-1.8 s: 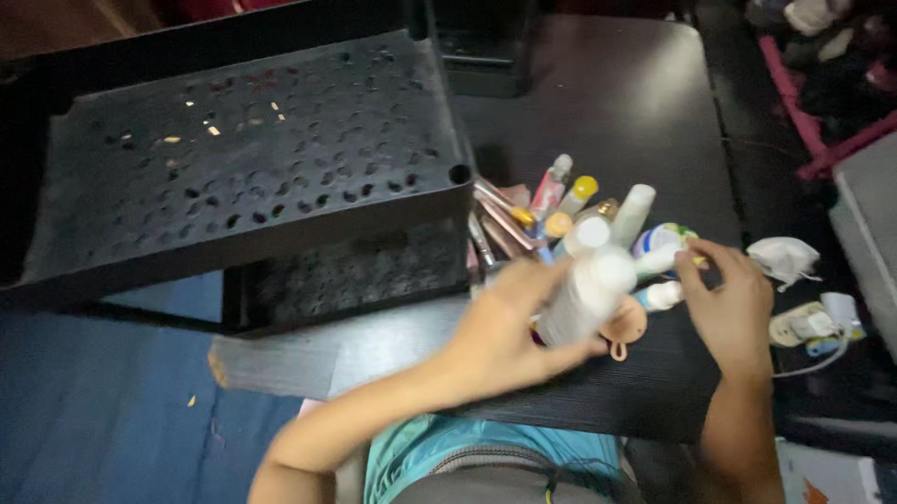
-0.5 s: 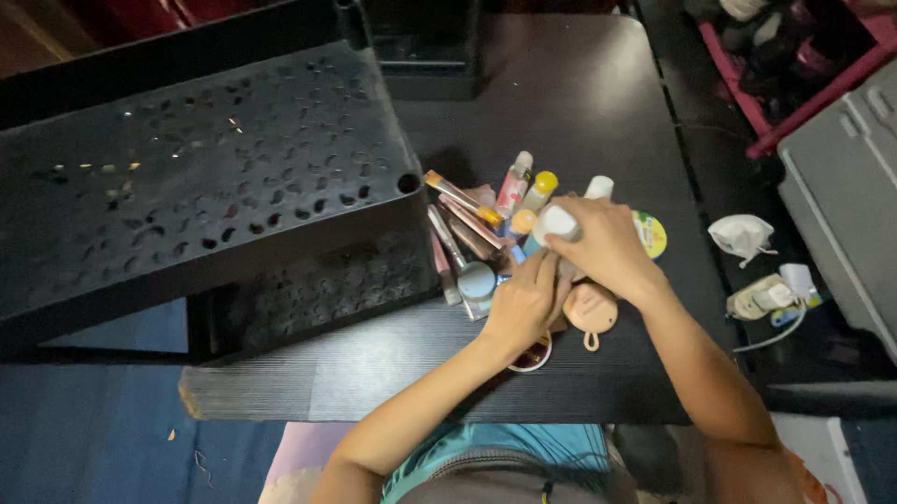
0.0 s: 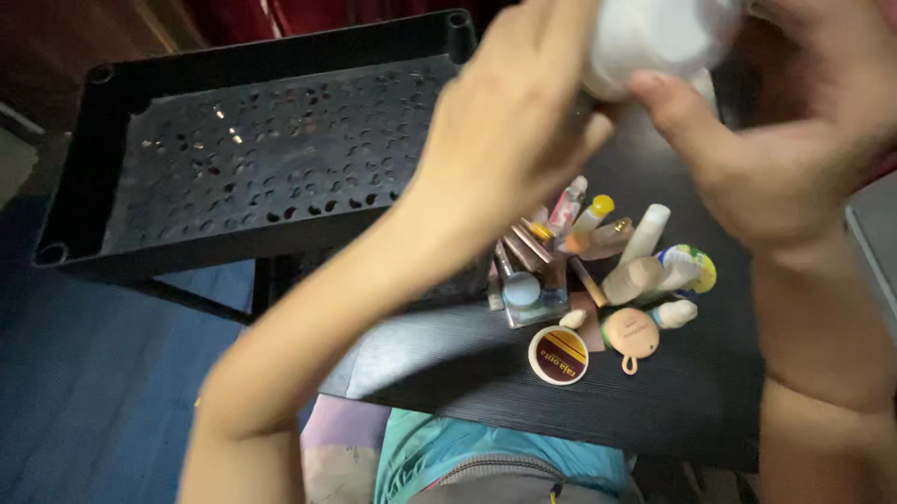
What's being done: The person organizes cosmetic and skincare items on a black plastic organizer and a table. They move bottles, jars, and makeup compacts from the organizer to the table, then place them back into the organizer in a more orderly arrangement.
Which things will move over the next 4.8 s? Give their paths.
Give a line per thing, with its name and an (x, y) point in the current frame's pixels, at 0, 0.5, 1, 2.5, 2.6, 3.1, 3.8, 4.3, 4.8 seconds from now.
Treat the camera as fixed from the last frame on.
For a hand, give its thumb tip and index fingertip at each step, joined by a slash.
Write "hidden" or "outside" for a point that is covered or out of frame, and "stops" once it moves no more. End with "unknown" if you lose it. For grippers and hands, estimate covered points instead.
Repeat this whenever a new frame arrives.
blue bottle with white cap: (648, 49) (417, 46) (422, 48) (415, 14) (421, 20) (445, 40) (407, 27) stops
tall white bottle: (631, 280) (631, 280) (631, 280) hidden (469, 49) (472, 63) (465, 53) stops
pale cream-green bottle: (645, 235) (645, 235) (645, 235) (645, 235) (645, 235) (645, 235) (645, 251) outside outside
left hand: (591, 117)/(582, 5) (437, 31)/outside (403, 77)/(393, 29) (460, 91)/(444, 70) (462, 93)/(446, 71) (478, 96)/(460, 17) (471, 70)/(432, 78) (480, 90)/outside (445, 40)/outside
right hand: (660, 98)/(718, 27) (681, 98)/(713, 39) (654, 246)/(659, 218) unknown

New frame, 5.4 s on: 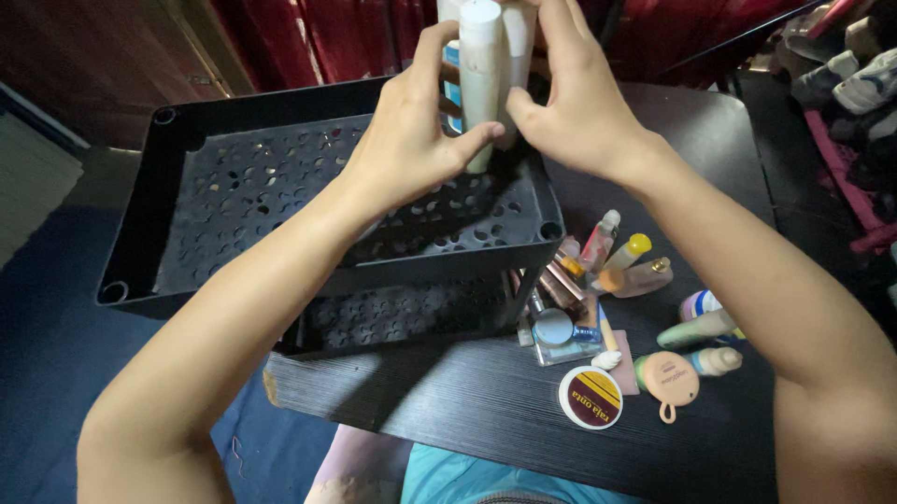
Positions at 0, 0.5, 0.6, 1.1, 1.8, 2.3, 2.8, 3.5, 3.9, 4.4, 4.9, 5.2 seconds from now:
tall white bottle: (514, 73) (525, 74) (524, 76) (522, 100) stops
pale cream-green bottle: (479, 87) (486, 91) (485, 91) (489, 107) (479, 97) stops
mint green bottle with white cap: (697, 329) (697, 329) (697, 329) (697, 329) (688, 336) (729, 103) (451, 59) (434, 87) (430, 82) (439, 85) (437, 83) (415, 73)
left hand: (498, 129)/(462, 25) (509, 134)/(463, 25) (507, 132)/(463, 24) (502, 137)/(452, 38) (489, 77)/(445, 64) (507, 152)/(474, 51) (469, 102)/outside (454, 129)/(426, 38) (451, 118)/(423, 29) (459, 124)/(432, 32) (455, 140)/(435, 71) (437, 122)/(411, 76)
right hand: (518, 87)/outside (526, 77)/(528, 10) (524, 74)/(524, 15) (549, 118)/(567, 42) (712, 338)/(706, 316) (720, 116)/(719, 84) unknown

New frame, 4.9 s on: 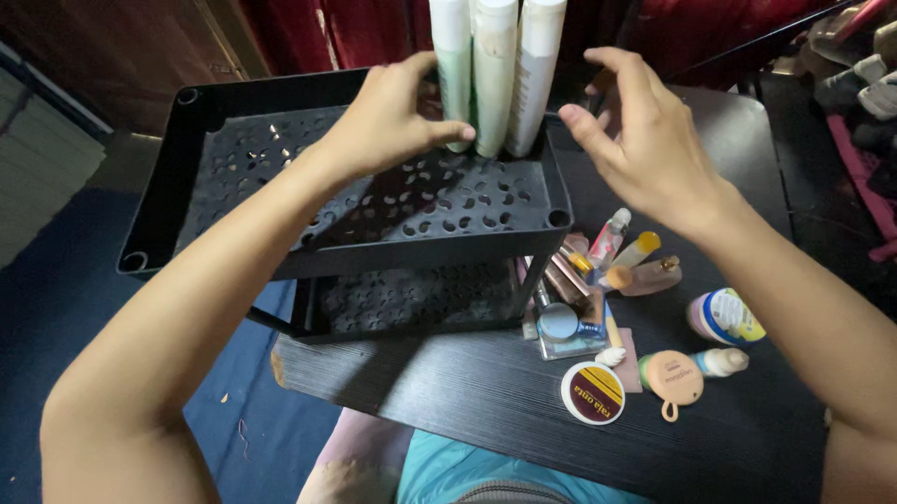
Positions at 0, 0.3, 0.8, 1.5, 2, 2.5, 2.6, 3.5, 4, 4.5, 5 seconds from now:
mint green bottle with white cap: (453, 73) (432, 63) (439, 62) (457, 93) (450, 76) stops
clear bottle with yellow cap: (636, 252) (636, 252) (636, 252) (636, 252) (675, 201) (589, 140) (562, 127) (547, 145) stops
spray bottle with pink label: (608, 239) (608, 239) (608, 239) (608, 239) (608, 239) (608, 239) (608, 239) (611, 247) (611, 253) (735, 115) (503, 114)
left hand: (469, 132)/(452, 62) (451, 114)/(428, 67) (455, 99)/(426, 24) (439, 105)/(418, 57) (460, 125)/(439, 105) (584, 198)/(554, 80) (564, 179)/(535, 67) (560, 220)/(525, 239) (525, 208)/(507, 226) (538, 194)/(535, 125) (512, 175)/(494, 87)
right hand: (566, 115)/(594, 54) (569, 124)/(596, 61) (558, 129)/(584, 70) (654, 253)/(663, 217) (684, 201)/(707, 179) (624, 96)/(672, 80) (566, 82)/(625, 75) (613, 243)/(616, 232) (602, 235)/(639, 201) (672, 167)/(820, 82) (662, 131)/(708, 55)

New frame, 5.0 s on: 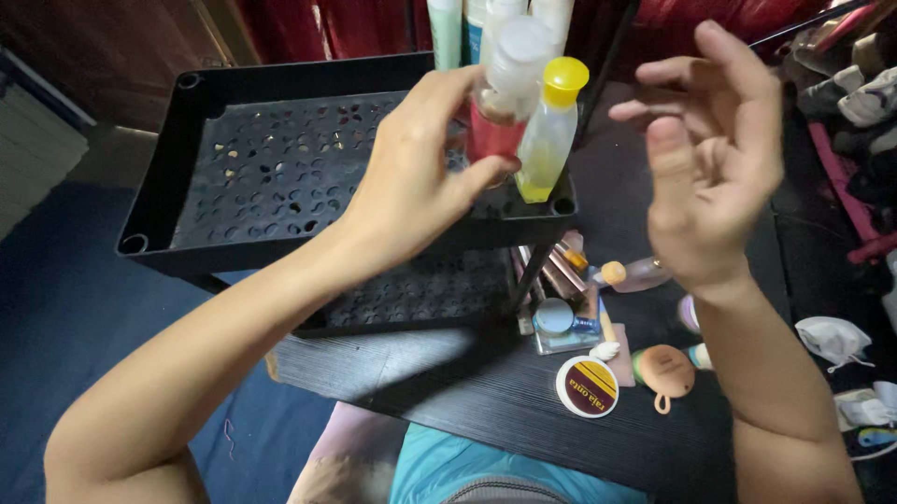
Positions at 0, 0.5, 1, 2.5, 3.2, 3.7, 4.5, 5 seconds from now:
spray bottle with pink label: (502, 105) (494, 118) (486, 122) (491, 102) stops
round pink perfume bottle: (641, 274) (641, 274) (641, 274) (493, 166) (480, 195) (475, 205) (475, 205) (480, 188)
white dropper bottle with blue label: (699, 356) (699, 356) (699, 356) (699, 356) (699, 356) (699, 356) (721, 366) (691, 342)
left hand: (509, 166)/(492, 79) (499, 161)/(483, 84) (495, 178)/(472, 95) (488, 191)/(468, 134) (480, 226)/(466, 182) (446, 283)/(412, 245) (551, 385)/(548, 369) (484, 225)/(461, 141)
right hand: (657, 123)/(702, 49) (708, 139)/(745, 96) (662, 235)/(669, 202) (683, 199)/(835, 108) (767, 231)/(861, 181) (718, 331)/(728, 301) (712, 373)/(743, 365) (708, 369)/(768, 353)

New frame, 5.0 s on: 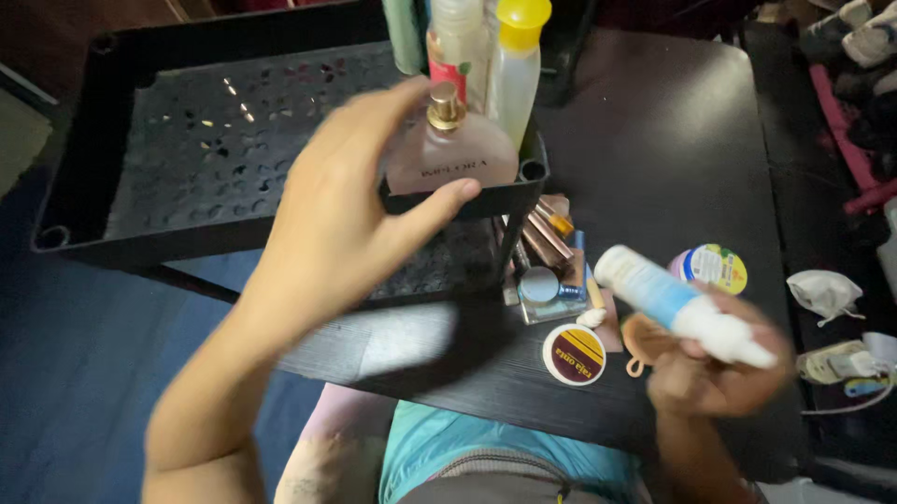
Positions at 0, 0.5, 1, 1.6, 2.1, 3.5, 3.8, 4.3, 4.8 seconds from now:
round pink perfume bottle: (450, 154) (216, 24) (325, 57) (344, 29) (345, 45) stops
white dropper bottle with blue label: (676, 305) (486, 122) (478, 128) stops
small jar with light blue lid: (538, 286) (538, 286) (538, 286) (538, 286) (538, 286) (538, 286) (545, 291) (567, 268) (601, 257)
beige concealer tube with blue cap: (594, 290) (594, 290) (594, 290) (594, 290) (594, 290) (594, 290) (612, 285) (638, 279) (661, 273)
slim blue and tan makeup box: (577, 255) (577, 255) (577, 255) (577, 255) (577, 255) (577, 255) (577, 255) (599, 239) (631, 242)
brown makeup tube: (542, 248) (542, 248) (542, 248) (542, 248) (542, 248) (542, 248) (542, 248) (563, 230) (573, 225)
left hand: (452, 192)/(419, 99) (169, 56)/outside (305, 47)/(291, 8) (327, 23)/outside (451, 159)/(426, 109) (588, 396)/(585, 340) (587, 394)/(580, 343) (583, 396)/(582, 337) (576, 386)/(565, 334)
right hand: (695, 333)/(756, 313) (500, 133)/(522, 49) (500, 170)/(544, 58) (576, 221)/(604, 151) (652, 269)/(684, 217) (598, 319)/(613, 295) (543, 300)/(553, 274) (563, 286)/(564, 253) (594, 271)/(606, 240)

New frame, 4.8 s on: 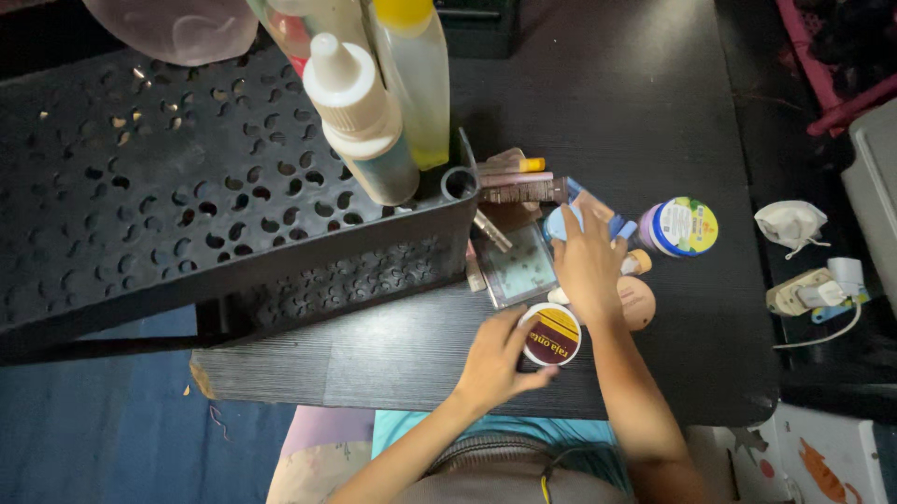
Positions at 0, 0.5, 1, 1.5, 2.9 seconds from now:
clear square compact case: (516, 267) (512, 270) (501, 315) (300, 273) hidden
beige concealer tube with blue cap: (625, 232) (612, 246) stops
left hand: (547, 365)/(530, 315) (496, 308)/(491, 289) (460, 328)/(476, 335) (287, 284)/(301, 289) (292, 252)/(276, 244)
right hand: (555, 242)/(565, 208) (529, 262)/(544, 244) (547, 300)/(549, 291) (400, 297)/(401, 282) (418, 292)/(418, 284)

